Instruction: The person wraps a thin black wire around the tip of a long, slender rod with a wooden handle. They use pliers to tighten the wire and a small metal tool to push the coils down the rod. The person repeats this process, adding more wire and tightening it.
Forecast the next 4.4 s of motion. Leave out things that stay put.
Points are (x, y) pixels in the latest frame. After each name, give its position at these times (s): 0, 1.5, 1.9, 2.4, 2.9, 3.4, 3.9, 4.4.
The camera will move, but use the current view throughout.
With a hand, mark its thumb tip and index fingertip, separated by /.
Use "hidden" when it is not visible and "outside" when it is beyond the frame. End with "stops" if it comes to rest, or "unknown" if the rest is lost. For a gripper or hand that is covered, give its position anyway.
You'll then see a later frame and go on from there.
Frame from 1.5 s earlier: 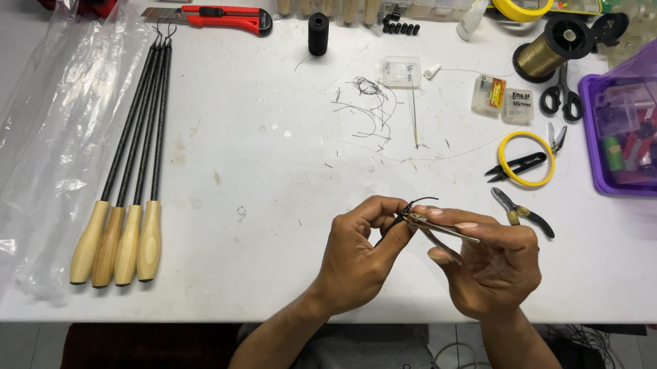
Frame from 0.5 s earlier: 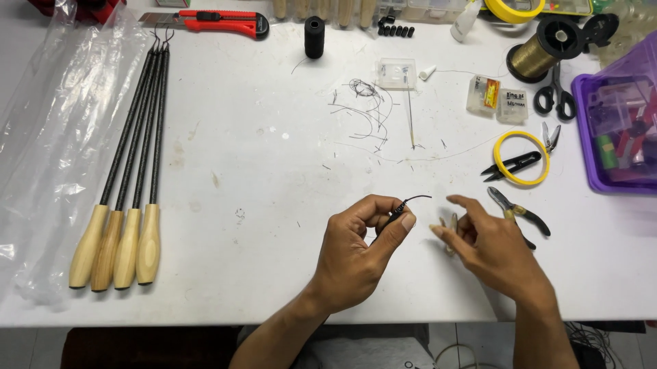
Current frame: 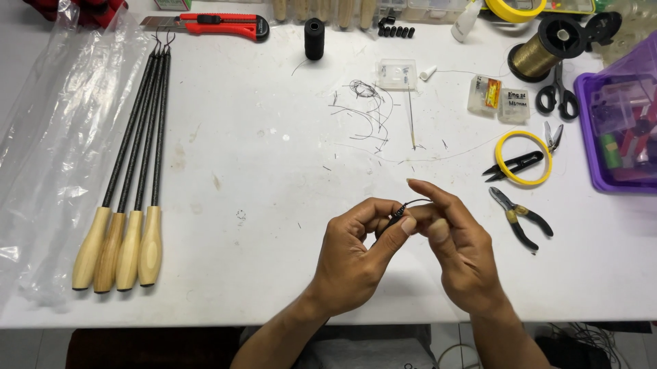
black rod with hooked tip: (390, 222) (369, 272) stops
thin wrapping wire: hidden (430, 225) (436, 226) (440, 227) (448, 228) (445, 226) (444, 227) (442, 239)
left hand: (411, 223)/(411, 224) (417, 239)/(397, 226) (413, 236)/(400, 227) (406, 226)/(420, 230) (407, 226)/(412, 219) (407, 228)/(424, 228) (414, 234)/(419, 229) (412, 234)/(411, 223)
right hand: (436, 225)/(416, 185) (457, 231)/(452, 234) (469, 237)/(467, 241) (473, 236)/(470, 240) (493, 243)/(490, 238) (475, 233)/(473, 236) (476, 233)/(472, 234) (474, 261)/(475, 265)

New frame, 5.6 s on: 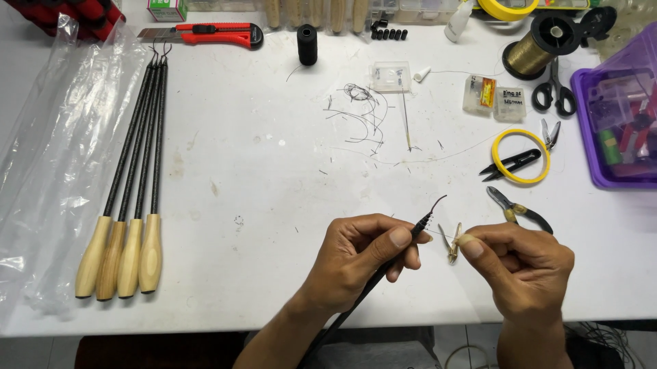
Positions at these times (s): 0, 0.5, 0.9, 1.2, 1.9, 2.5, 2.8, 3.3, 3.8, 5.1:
thin wrapping wire: (440, 235) (439, 233) (437, 233) (434, 234) (440, 235) (433, 246) (437, 240) (442, 242) stops
left hand: (408, 233)/(425, 241) (417, 246)/(418, 240) (409, 236)/(409, 225) (423, 258)/(407, 228) (418, 250)/(422, 250) (424, 250)/(415, 243) (409, 241)/(419, 244) (422, 257)/(416, 237) (410, 241)/(428, 247) (419, 250)/(425, 246)
right hand: (466, 243)/(467, 241) (467, 241)/(466, 242) (459, 239)/(457, 238) (457, 239)/(454, 237) (458, 229)/(455, 230) (439, 259)/(441, 261) (460, 251)/(463, 249) (472, 251)/(476, 251) (470, 245)/(474, 243) (468, 245)/(471, 243)

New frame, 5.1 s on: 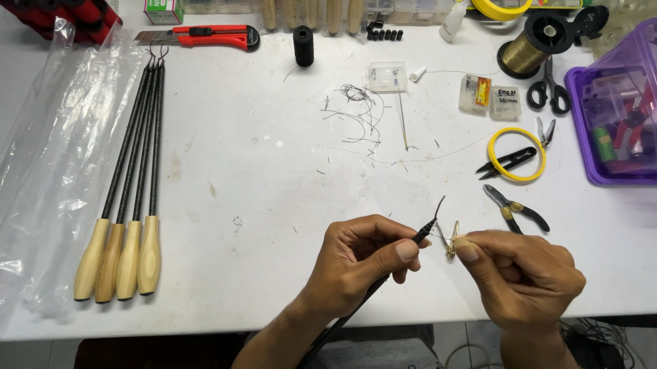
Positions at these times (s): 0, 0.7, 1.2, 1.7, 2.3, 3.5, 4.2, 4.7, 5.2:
black rod with hooked tip: (379, 282) (379, 274) (384, 271) (392, 259) (393, 256) (390, 277) (396, 272) stops
left hand: (413, 247)/(420, 243) (415, 242)/(419, 223) (409, 237)/(418, 221) (414, 244)/(420, 224) (411, 248)/(415, 223) (419, 252)/(420, 243) (422, 253)/(430, 242) (415, 249)/(433, 237) (424, 255)/(424, 247)
right hand: (462, 242)/(465, 240) (463, 245)/(468, 243) (464, 251)/(469, 247) (453, 249)/(457, 247) (456, 247)/(472, 235) (452, 247)/(465, 239) (451, 248)/(462, 238) stops

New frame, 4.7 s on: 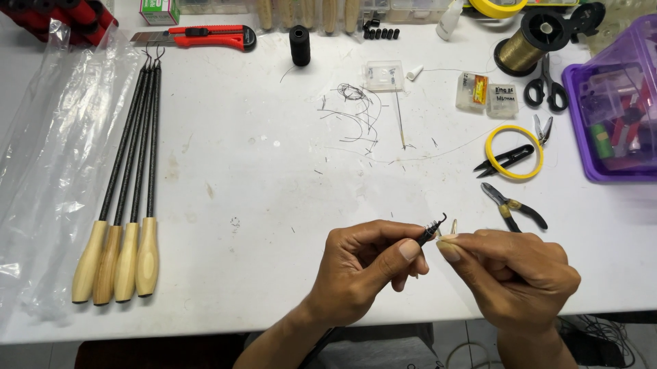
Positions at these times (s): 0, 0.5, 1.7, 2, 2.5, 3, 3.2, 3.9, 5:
black rod with hooked tip: (390, 270) (391, 271) (394, 262) (392, 256) (394, 252) (394, 251) (394, 251) (399, 246) (355, 212)
left hand: (412, 247)/(429, 235) (421, 253)/(421, 244) (420, 244)/(421, 239) (417, 238)/(418, 236) (415, 235)/(417, 234) (416, 235)/(417, 233) (415, 234)/(416, 233) (425, 246)/(418, 233) (377, 196)/(376, 198)
right hand: (443, 245)/(453, 236) (443, 245)/(452, 236) (427, 243)/(432, 239) (429, 240)/(432, 238) (430, 243)/(423, 231) (431, 238)/(427, 236) (433, 243)/(426, 237) (432, 242)/(431, 236) (397, 111)/(413, 117)

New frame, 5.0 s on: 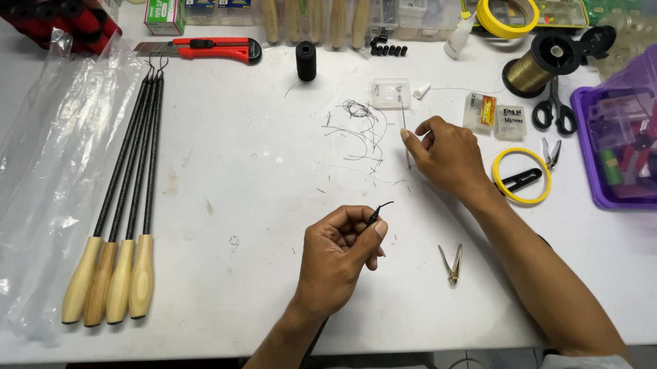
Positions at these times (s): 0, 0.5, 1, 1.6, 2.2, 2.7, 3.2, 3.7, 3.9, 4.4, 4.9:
black rod with hooked tip: (359, 241) (367, 227) (370, 225) (372, 227) stops
thin metal needle tool: (406, 137) (421, 94) (415, 96) (414, 97) (432, 104) (416, 235) (411, 232) (412, 233) (433, 213) (423, 99) (409, 95)
right hand: (404, 133)/(420, 139) (420, 109)/(425, 116) (425, 102)/(426, 103) (424, 101)/(427, 105) (453, 111)/(458, 110) (455, 252)/(468, 248) (449, 247)/(461, 243) (449, 248)/(461, 242) (478, 230)/(491, 229) (441, 102)/(444, 106) (423, 98)/(427, 100)

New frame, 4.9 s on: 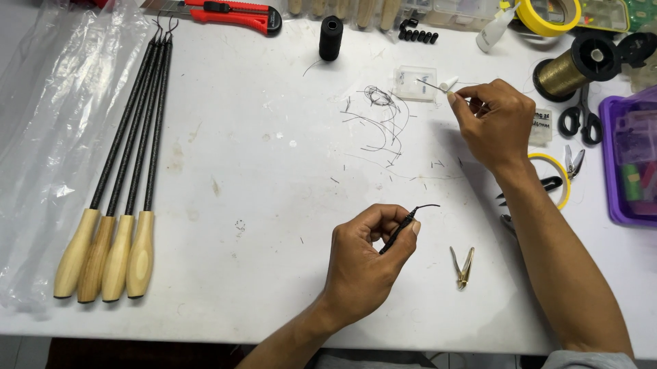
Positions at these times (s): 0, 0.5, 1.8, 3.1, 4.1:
black rod with hooked tip: (395, 235) (394, 234) (397, 237) (403, 237) (410, 239)
thin metal needle tool: (439, 89) (466, 122) (469, 241) (436, 133) (437, 143)
left hand: (416, 225)/(415, 232) (415, 225)/(413, 231) (418, 229)/(418, 232) (423, 231)/(421, 235) (429, 232)/(423, 214)
right hand: (452, 93)/(456, 96) (496, 136)/(502, 134) (505, 256)/(520, 256) (429, 163)/(436, 166) (448, 202)/(448, 205)

